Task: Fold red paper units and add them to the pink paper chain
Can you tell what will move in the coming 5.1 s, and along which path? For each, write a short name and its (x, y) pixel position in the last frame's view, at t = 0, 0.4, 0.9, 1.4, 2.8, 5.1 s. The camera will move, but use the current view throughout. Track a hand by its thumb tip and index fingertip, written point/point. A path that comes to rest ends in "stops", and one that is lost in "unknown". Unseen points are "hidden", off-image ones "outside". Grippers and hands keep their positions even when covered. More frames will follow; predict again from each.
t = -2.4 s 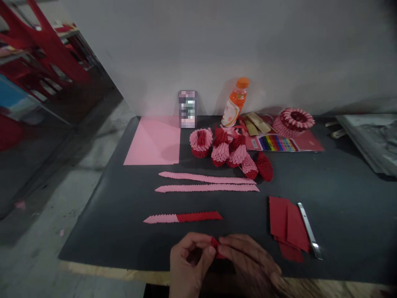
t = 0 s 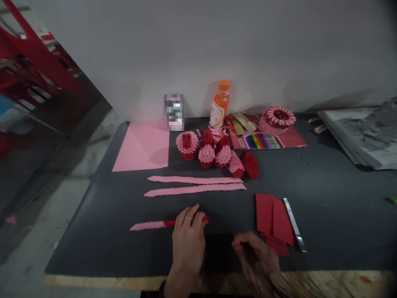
small folded red paper unit: (236, 244) (219, 241) (214, 243) (214, 242) (212, 245) hidden
pink and red paper chain: (170, 223) (169, 235) (169, 236) (169, 236) (169, 243) (177, 215)
red paper rectangle: (265, 214) (265, 214) (265, 214) (265, 214) (265, 214) (208, 261)
left hand: (195, 217)/(204, 219) (197, 241)/(209, 244) (196, 240)/(209, 243) (197, 240)/(207, 243) (202, 244)/(209, 239) (191, 255)/(200, 261)
right hand: (234, 241)/(233, 249) (225, 244)/(214, 246) (223, 243)/(213, 245) (224, 241)/(214, 243) (215, 241)/(209, 243) (230, 259)/(223, 263)

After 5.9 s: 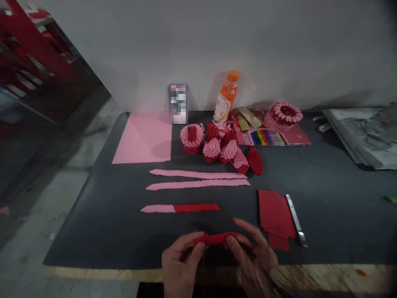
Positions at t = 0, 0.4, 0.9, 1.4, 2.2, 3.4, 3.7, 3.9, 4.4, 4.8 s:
red paper rectangle: (216, 239) (216, 239) (215, 238) (213, 239) (214, 243) (205, 241) (206, 241) (200, 253) (204, 245) (204, 238)
left hand: (204, 236)/(202, 234) (200, 236)/(206, 243) (201, 236)/(203, 247) (198, 235)/(204, 248) (191, 241)/(196, 248) (193, 240)/(192, 232) (195, 256)/(192, 226) (197, 264)/(202, 243) (199, 241)/(199, 249) (199, 231)/(195, 246)
right hand: (224, 238)/(230, 224) (226, 234)/(231, 220) (225, 234)/(232, 217) (227, 233)/(236, 214) unknown

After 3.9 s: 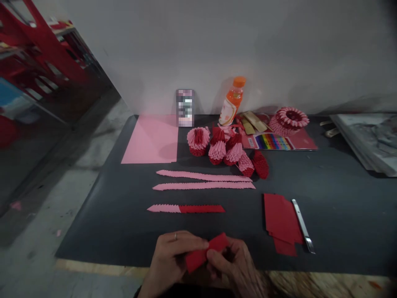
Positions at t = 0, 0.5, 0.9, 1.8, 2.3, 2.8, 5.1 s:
red paper rectangle: (207, 252) (210, 245) (209, 239) (213, 241) (214, 245) (215, 245) (218, 263)
left hand: (203, 263)/(207, 243) (204, 241)/(205, 249) (204, 232)/(200, 246) (210, 238)/(210, 251) (215, 239)/(210, 258) (221, 244)/(213, 261) (218, 262)/(218, 257)
right hand: (203, 250)/(204, 261) (204, 249)/(203, 258) (204, 245)/(205, 256) (203, 245)/(201, 249) (223, 250)/(211, 250) (219, 253)/(220, 255) (222, 261)/(213, 240)

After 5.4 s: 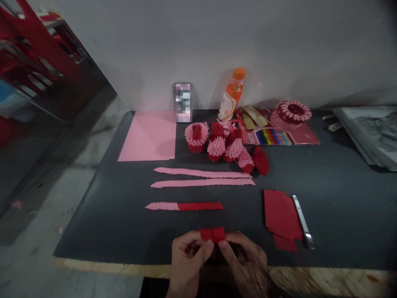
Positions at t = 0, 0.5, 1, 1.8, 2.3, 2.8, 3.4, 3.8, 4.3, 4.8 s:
red paper rectangle: (213, 235) (212, 237) (210, 236) (209, 236) (212, 237) (209, 236) (209, 244) (211, 249) (213, 244) (213, 243)
left hand: (215, 241)/(216, 242) (216, 236)/(216, 242) (214, 229)/(217, 239) (219, 234)/(215, 241) (229, 247)/(220, 247) (216, 240)/(216, 252) (214, 247)/(210, 247) (214, 240)/(208, 241) (206, 234)/(209, 246) (212, 237)/(216, 245)
right hand: (217, 243)/(216, 243) (218, 233)/(217, 242) (219, 239)/(216, 241) (228, 255)/(214, 242) (221, 237)/(219, 244) (219, 240)/(216, 244) (215, 251)/(213, 243) (216, 245)/(214, 252) (211, 254)/(213, 251) (243, 256)/(218, 254)

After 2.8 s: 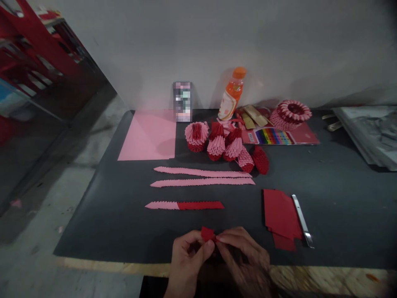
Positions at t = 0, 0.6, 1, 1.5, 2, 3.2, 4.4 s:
red paper rectangle: (209, 235) (208, 243) (210, 247) (212, 242) (212, 242) (211, 237) (210, 242)
left hand: (215, 238)/(215, 250) (214, 245)/(210, 245) (213, 239)/(208, 240) (206, 233)/(209, 244) (212, 235)/(215, 244) (210, 235)/(212, 237) unknown
right hand: (219, 239)/(216, 243) (215, 250)/(213, 241) (215, 244)/(214, 251) (210, 252)/(213, 250) (243, 255)/(218, 253) (214, 236)/(212, 234) (227, 259)/(207, 248)

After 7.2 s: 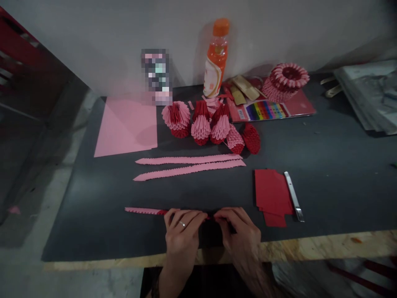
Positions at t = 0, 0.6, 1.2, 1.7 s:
pink and red paper chain: (167, 214) (166, 213) (163, 220) (159, 225)
red paper rectangle: (214, 218) (214, 217) (210, 219) (207, 223)
right hand: (223, 214)/(214, 219) (223, 215)/(213, 220) (212, 216)/(208, 218) (209, 222)/(208, 223)

